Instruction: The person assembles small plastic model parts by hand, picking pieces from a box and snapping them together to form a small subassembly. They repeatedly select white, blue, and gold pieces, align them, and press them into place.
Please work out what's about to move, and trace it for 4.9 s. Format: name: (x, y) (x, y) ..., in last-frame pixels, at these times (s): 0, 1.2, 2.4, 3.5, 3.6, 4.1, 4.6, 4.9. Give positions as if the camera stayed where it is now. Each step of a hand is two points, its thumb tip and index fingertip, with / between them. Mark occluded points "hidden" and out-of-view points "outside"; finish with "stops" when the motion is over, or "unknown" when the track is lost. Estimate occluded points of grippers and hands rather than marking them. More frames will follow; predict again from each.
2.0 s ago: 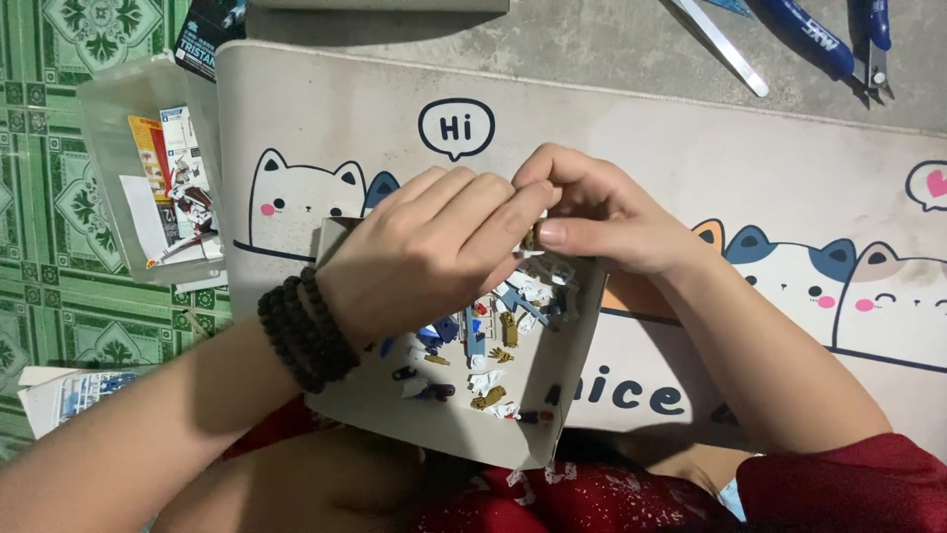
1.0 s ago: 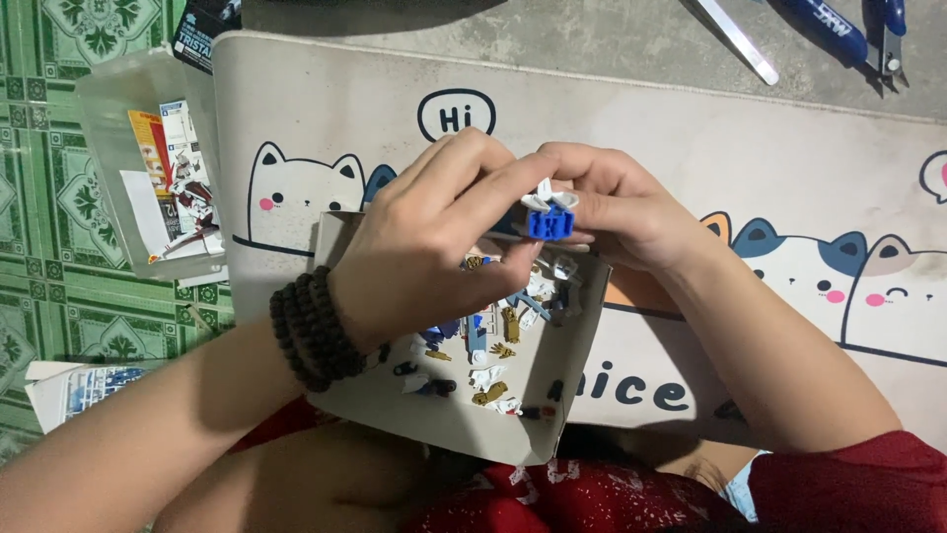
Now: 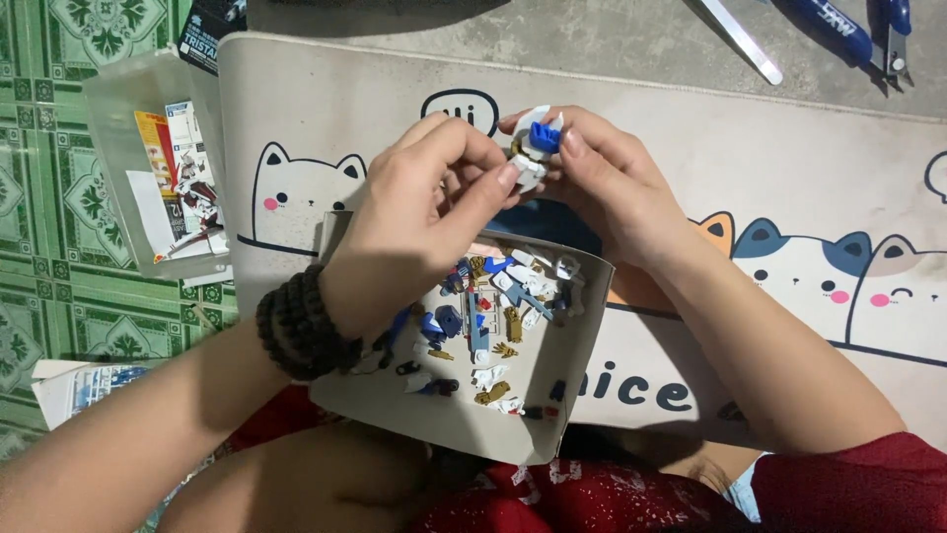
blue, white and gold model subassembly: (537, 144) (521, 139) (526, 163) (525, 159) (526, 165) (546, 183) (535, 181) (555, 179)
white twin-plate armor piece: (527, 173) (526, 179) (530, 202) (533, 200) (533, 201) (550, 219) (504, 231) hidden
white angular armor piece: (534, 117) (522, 112) (529, 143) (534, 137) (536, 143) (546, 155) (527, 148) (532, 182)
left hand: (508, 177)/(503, 189) (501, 190)/(511, 210) (499, 204)/(511, 234) (510, 219)/(506, 218) (512, 220)/(504, 216) (519, 226)/(521, 213) (480, 243)/(468, 247) (458, 206)/(455, 205)
right hand: (562, 143)/(511, 128) (536, 206)/(526, 124) (531, 206)/(520, 141) (535, 210)/(527, 137) (539, 205)/(531, 136) (557, 226)/(544, 156) (560, 209)/(520, 153) (565, 208)/(517, 121)

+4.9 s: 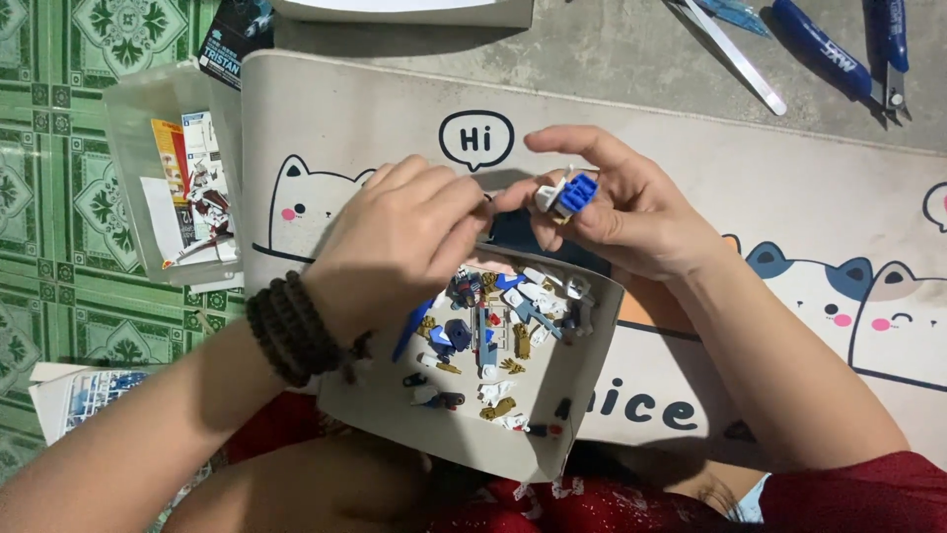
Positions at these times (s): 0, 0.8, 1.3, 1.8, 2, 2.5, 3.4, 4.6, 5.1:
blue, white and gold model subassembly: (571, 194) (581, 216) (568, 202) (569, 204) (565, 200) (566, 190) (570, 196) (586, 186) (598, 185)
white angular armor piece: (549, 197) (547, 231) (549, 225) (553, 230) (547, 221) (540, 219) hidden (514, 187) (527, 193)
left hand: (476, 217)/(473, 216) (526, 225)/(536, 208) (538, 228)/(517, 218) (521, 205)/(526, 221) (527, 208)/(544, 192) (533, 211)/(543, 178) (534, 203)/(533, 186) (504, 202)/(533, 169) (508, 217)/(545, 177)
right hand: (579, 222)/(536, 138) (563, 254)/(517, 149) (568, 221)/(522, 176) (571, 217)/(528, 200) (572, 210)/(528, 197) (571, 210)/(519, 168) (539, 232)/(508, 175) (538, 202)/(531, 189) (551, 200)/(548, 200)

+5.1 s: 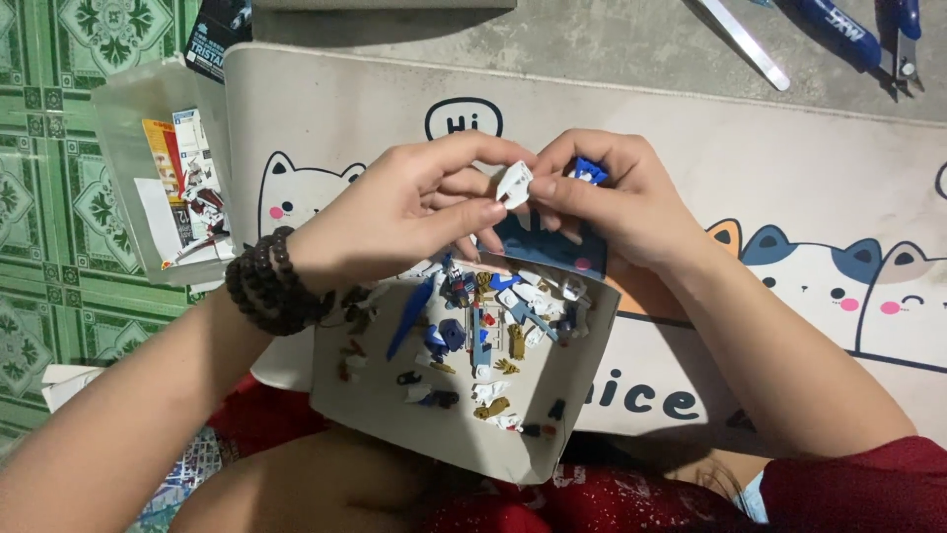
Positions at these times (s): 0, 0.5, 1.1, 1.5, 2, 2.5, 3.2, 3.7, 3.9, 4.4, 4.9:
blue, white and gold model subassembly: (589, 173) (601, 184) (598, 172) (641, 120) (621, 150) hidden hidden (576, 202) (583, 194) (596, 185) (599, 184)
white twin-plate armor piece: hidden hidden hidden (533, 214) (533, 214) (533, 214) (512, 214) (508, 205) (512, 200) (522, 164) (524, 154)
white angular armor piece: (513, 184) (537, 212) (535, 198) (568, 114) (555, 150) stops
tiny white connector piece: hidden hidden (523, 183) (511, 162) (514, 194) (507, 184) (506, 167) (517, 190) (523, 188) (528, 157) (532, 150)
left hand: (494, 210)/(532, 167) (519, 206)/(540, 193) (512, 195)/(551, 177) (503, 183)/(529, 156) (516, 200)/(517, 195) (507, 187)/(512, 185) (490, 172)/(511, 156) (496, 196)/(521, 190) (504, 191)/(524, 181) (516, 170)/(533, 151) (515, 172)/(533, 121)
right hand: (540, 190)/(537, 190) (562, 217)/(558, 216) (556, 197)/(552, 196) (590, 128)/(589, 130) (589, 151)/(590, 145) (545, 205)/(558, 192) (535, 230)/(541, 204) (532, 211)/(528, 196) (531, 210)/(530, 195) (534, 188)/(531, 165) (545, 167)/(540, 160)

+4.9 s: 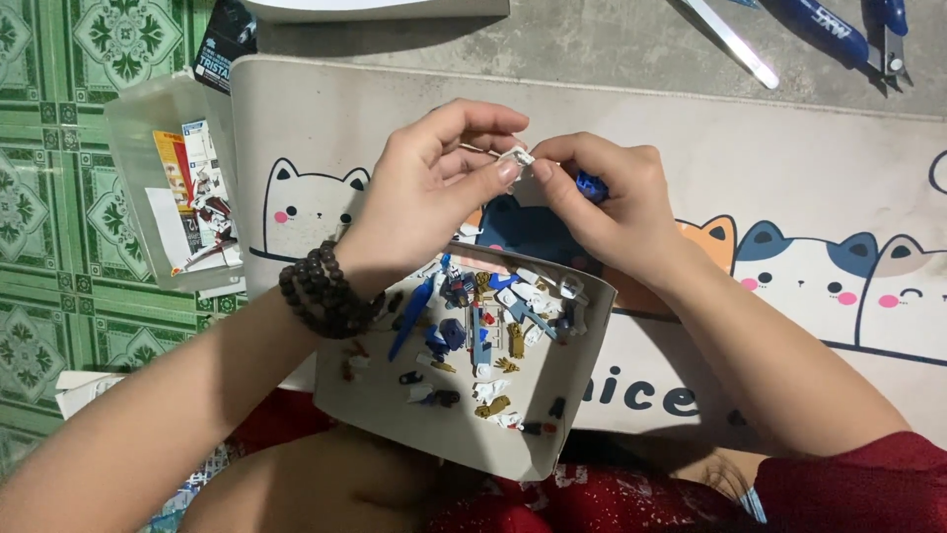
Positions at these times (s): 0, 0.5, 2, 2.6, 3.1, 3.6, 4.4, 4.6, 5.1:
blue, white and gold model subassembly: (590, 187) (590, 190) (546, 156) (549, 167) (557, 158) (557, 155) (561, 154) (561, 154) (548, 149)
white twin-plate armor piece: (515, 160) (516, 165) (522, 147) (530, 149) (536, 146) (540, 142) (546, 141) (549, 139) (528, 138)
left hand: (508, 177)/(523, 128) (506, 184)/(533, 124) (517, 182)/(518, 127) (521, 168)/(536, 139) (514, 190)/(545, 130) (523, 190)/(548, 120) (539, 186)/(558, 116) (540, 179)/(559, 113) (517, 179)/(543, 113)
right hand: (538, 172)/(532, 165) (539, 178)/(539, 179) (566, 159)/(550, 138) (572, 145)/(574, 147) (587, 122)/(578, 147) (586, 116)/(574, 142) (592, 110)/(566, 135) (588, 108)/(564, 144) (553, 179)/(556, 128)

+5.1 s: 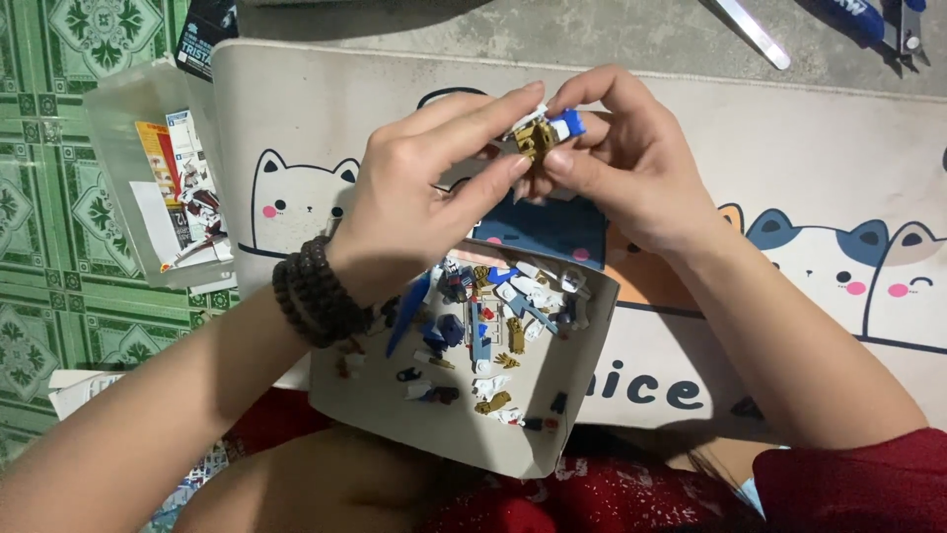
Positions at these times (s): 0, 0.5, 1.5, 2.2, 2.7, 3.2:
blue, white and gold model subassembly: (547, 133) (551, 160) (557, 169) (550, 209) (557, 183) (551, 176)
white twin-plate armor piece: (525, 121) (531, 150) (532, 158) (521, 202) (527, 170) (531, 160)
left hand: (515, 165)/(541, 93) (515, 187)/(549, 125) (521, 198)/(552, 134) (509, 226)/(539, 181) (514, 196)/(544, 146) (510, 169)/(529, 147)
right hand: (553, 165)/(556, 110) (546, 184)/(554, 115) (547, 192)/(559, 145) (557, 206)/(555, 189) (542, 202)/(551, 156) (539, 198)/(541, 144)

